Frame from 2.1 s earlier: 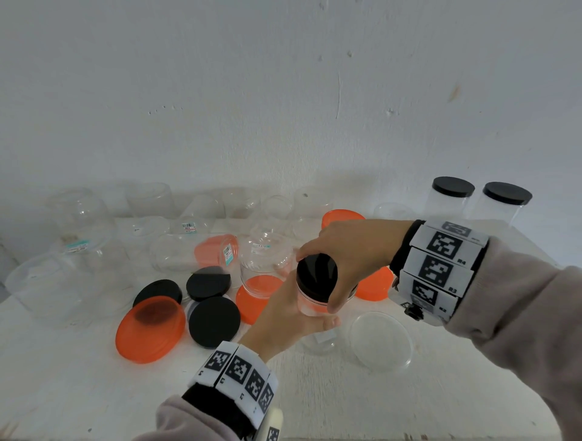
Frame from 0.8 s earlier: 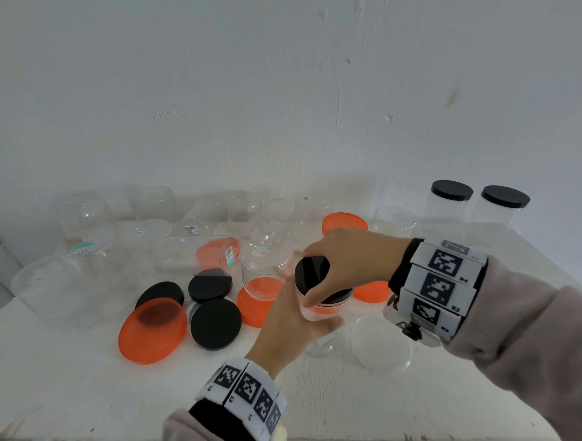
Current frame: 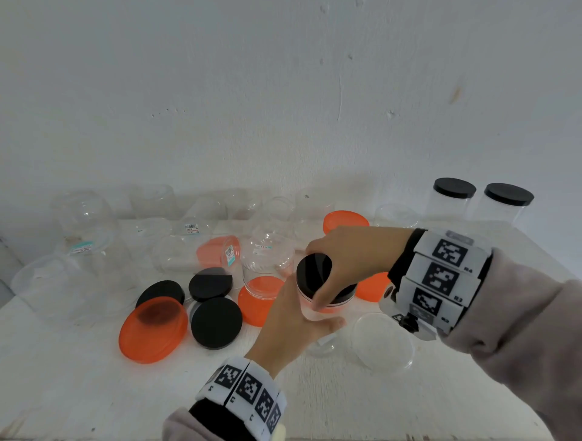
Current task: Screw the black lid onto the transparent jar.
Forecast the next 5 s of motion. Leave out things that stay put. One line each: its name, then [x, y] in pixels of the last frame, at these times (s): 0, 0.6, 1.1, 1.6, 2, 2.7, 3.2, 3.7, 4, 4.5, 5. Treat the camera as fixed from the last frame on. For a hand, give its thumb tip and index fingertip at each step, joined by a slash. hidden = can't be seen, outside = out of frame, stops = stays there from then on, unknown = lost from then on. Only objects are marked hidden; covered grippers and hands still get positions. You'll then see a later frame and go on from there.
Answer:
right hand: [311, 305]/[304, 265] [305, 304]/[318, 270] [322, 306]/[295, 266] [319, 306]/[289, 262] [304, 301]/[311, 265] [316, 308]/[297, 263] [307, 302]/[309, 263] [301, 300]/[313, 264] [326, 307]/[286, 271] [322, 309]/[286, 267] [304, 301]/[303, 263]

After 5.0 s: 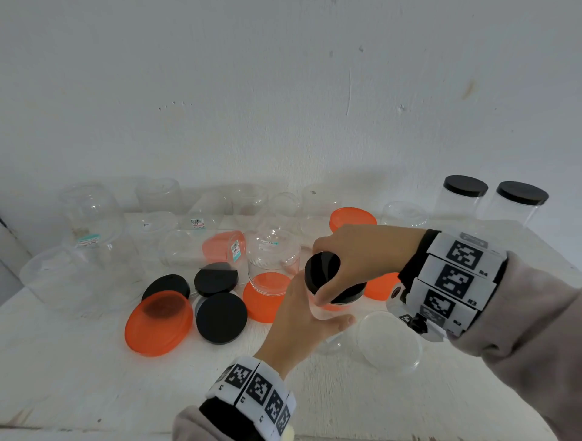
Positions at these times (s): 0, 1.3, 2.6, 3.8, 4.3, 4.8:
black lid: [335, 278] [336, 280] [334, 279] [333, 279] [347, 276] [472, 206]
tall transparent jar: [330, 323] [331, 322] [332, 322] [336, 323] [345, 325] [424, 230]
left hand: [354, 317]/[327, 264] [355, 318]/[332, 263] [357, 319]/[328, 264] [355, 315]/[338, 267] [293, 319]/[286, 284] [243, 324]/[236, 288]
right hand: [310, 298]/[310, 260] [319, 302]/[300, 258] [333, 303]/[295, 261] [308, 292]/[308, 255] [313, 290]/[317, 248] [433, 229]/[446, 176]

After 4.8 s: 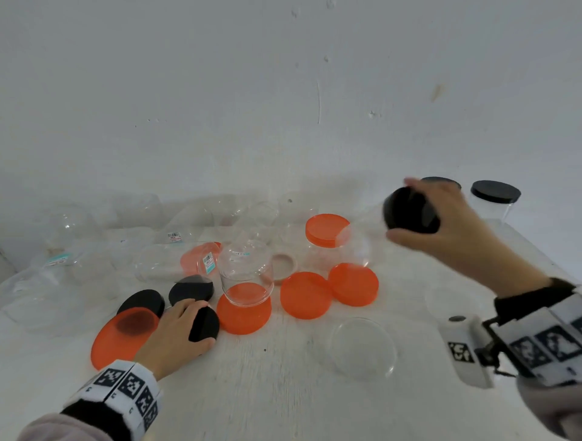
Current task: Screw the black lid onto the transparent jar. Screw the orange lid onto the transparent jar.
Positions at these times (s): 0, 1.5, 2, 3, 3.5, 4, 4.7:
black lid: [411, 211] [493, 208] [493, 214] stops
tall transparent jar: [368, 236] [481, 250] stops
clear round lid: [362, 348] [362, 348] [372, 348] [276, 270] [265, 279] [276, 288] [309, 306]
clear plastic tub: [459, 289] [459, 289] [459, 289] [336, 292] [301, 317] [300, 318] [313, 330]
left hand: [215, 337]/[210, 300] [340, 336]/[336, 301] [387, 378]/[364, 315] [291, 246]/[288, 254] [281, 259]/[269, 265] [300, 278]/[278, 255] [335, 326]/[312, 264]
right hand: [389, 234]/[401, 180] [451, 244]/[469, 224] [440, 288]/[448, 243] [364, 296]/[365, 311] [322, 342]/[315, 318] [319, 366]/[317, 304] [315, 358]/[313, 282]

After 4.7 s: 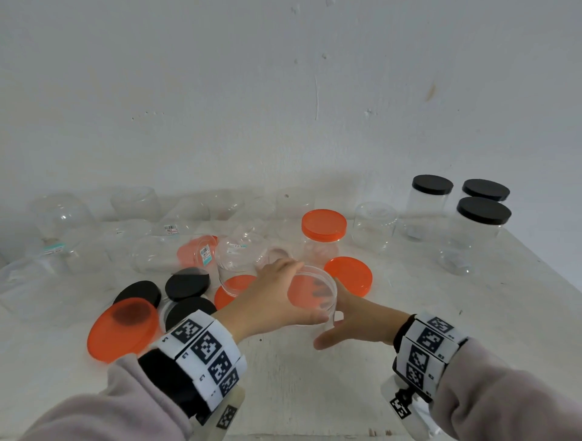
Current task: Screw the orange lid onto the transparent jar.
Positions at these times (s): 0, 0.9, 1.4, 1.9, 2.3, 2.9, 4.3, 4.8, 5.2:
clear plastic tub: [307, 320] [298, 324] [297, 326] [299, 328] [299, 328] [299, 329] [299, 329] stops
left hand: [329, 315]/[308, 256] [308, 342]/[302, 283] [310, 340]/[295, 272] [309, 338]/[300, 277] [309, 338]/[302, 276] [309, 339]/[299, 277] [308, 341]/[294, 280] [312, 339]/[294, 275] [314, 339]/[294, 272]
right hand: [309, 346]/[308, 274] [301, 334]/[270, 266] [321, 327]/[263, 289] [280, 326]/[279, 267] [283, 322]/[285, 272] [275, 323]/[279, 273] [293, 333]/[263, 272] [278, 324]/[271, 270] [276, 323]/[273, 269]

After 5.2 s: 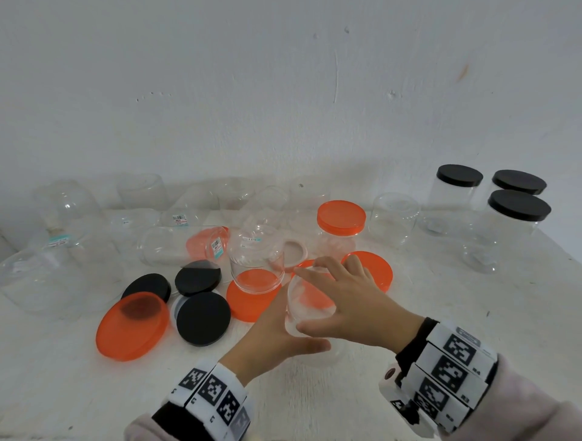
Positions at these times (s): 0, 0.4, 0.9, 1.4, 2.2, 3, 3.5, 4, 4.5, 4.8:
clear round lid: [318, 299] [318, 297] [308, 301] [250, 314] [12, 326] outside stops
clear plastic tub: [317, 331] [317, 328] [307, 327] [253, 327] [42, 350] [19, 336] [16, 339] stops
wide transparent jar: [256, 261] [256, 261] [256, 261] [256, 261] [267, 260] [290, 265] [300, 279] [305, 304] [300, 315] [296, 313]
orange lid: [133, 326] [133, 326] [133, 326] [133, 326] [133, 326] [133, 326] [141, 325] [144, 322] [150, 302] [224, 288]
left hand: [338, 344]/[316, 271] [336, 346]/[313, 272] [328, 350]/[306, 276] [265, 368]/[249, 291] [33, 398]/[42, 315] [48, 330]/outside [154, 305]/[134, 273] [174, 303]/[138, 282] [173, 291]/[148, 267] [251, 294]/[232, 246]
right hand: [296, 325]/[291, 266] [299, 327]/[294, 266] [290, 336]/[288, 270] [265, 253]/[276, 223] [250, 275]/[276, 220] [293, 273]/[307, 249] [310, 285]/[316, 271] [315, 316]/[318, 307] [303, 345]/[307, 292] [306, 355]/[305, 283]

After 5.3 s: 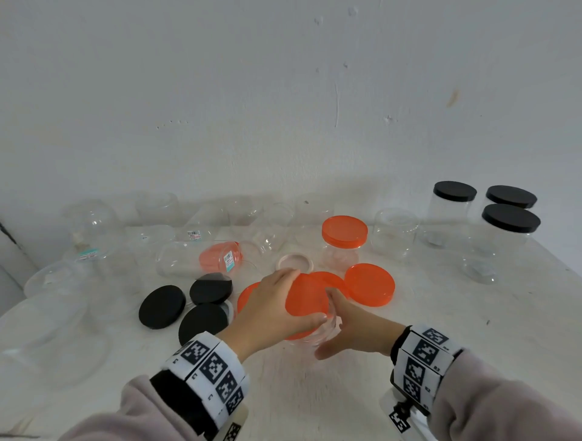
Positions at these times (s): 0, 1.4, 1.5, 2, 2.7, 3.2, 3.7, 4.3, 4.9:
wide transparent jar: [314, 333] [304, 342] stops
orange lid: [304, 305] [302, 316] stops
left hand: [326, 313]/[303, 264] [306, 358]/[283, 289] [307, 359]/[286, 289] [308, 355]/[288, 290] [306, 356]/[285, 289] stops
right hand: [313, 354]/[314, 293] [293, 352]/[279, 284] [297, 356]/[277, 285] [277, 349]/[283, 284] [289, 345]/[273, 284] [291, 348]/[273, 288] [289, 346]/[268, 290] [285, 339]/[266, 296] [284, 345]/[271, 292]

